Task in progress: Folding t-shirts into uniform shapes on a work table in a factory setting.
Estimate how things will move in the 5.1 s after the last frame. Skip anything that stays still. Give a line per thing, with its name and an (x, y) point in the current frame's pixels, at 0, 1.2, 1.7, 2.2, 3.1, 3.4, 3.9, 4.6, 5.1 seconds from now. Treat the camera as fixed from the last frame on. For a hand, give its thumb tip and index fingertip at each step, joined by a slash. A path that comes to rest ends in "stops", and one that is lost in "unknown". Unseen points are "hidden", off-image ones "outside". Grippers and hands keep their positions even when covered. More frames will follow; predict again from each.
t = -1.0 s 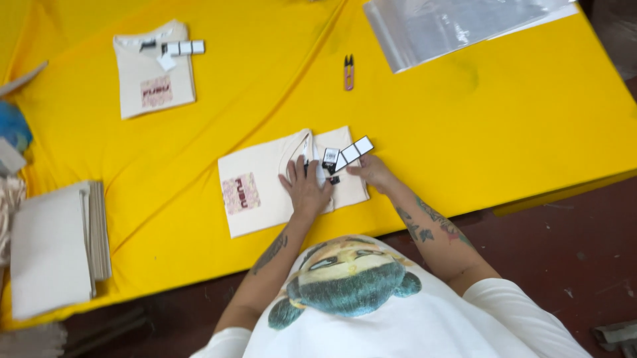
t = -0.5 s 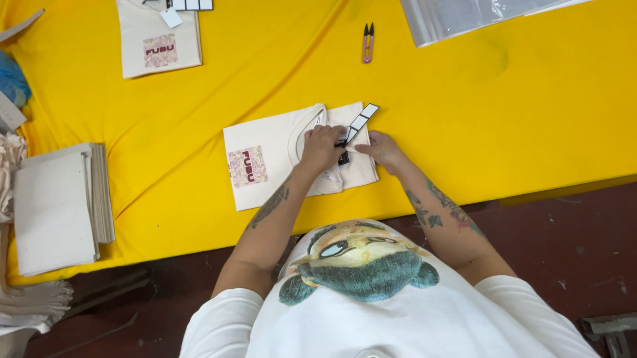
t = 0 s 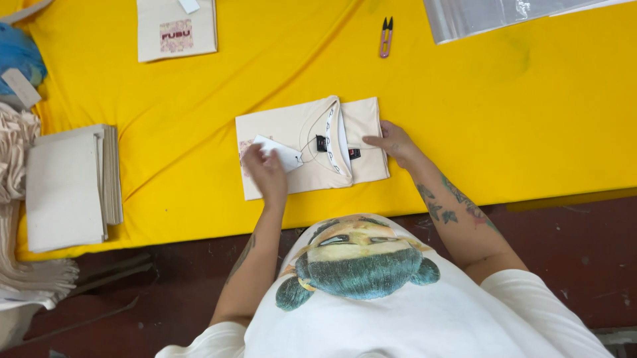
folded cream FUBU t-shirt with hang tags: (304, 148) (295, 139) (294, 140) (300, 144) (296, 147) (296, 142) (296, 140) (297, 129) (344, 131)
left hand: (276, 150)/(264, 143) (326, 150)/(334, 145) (335, 166)/(343, 163) (340, 102)/(338, 89) (335, 101)/(344, 93) (339, 103)/(333, 87) (315, 145)/(320, 136) (253, 151)/(240, 144) (272, 133)/(272, 126)
right hand: (365, 140)/(370, 123) (341, 158)/(329, 129) (328, 162)/(318, 138) (321, 154)/(312, 126) (344, 180)/(328, 155) (342, 174)/(331, 172) (351, 149)/(350, 143) (340, 134)/(341, 118) (314, 162)/(310, 138)

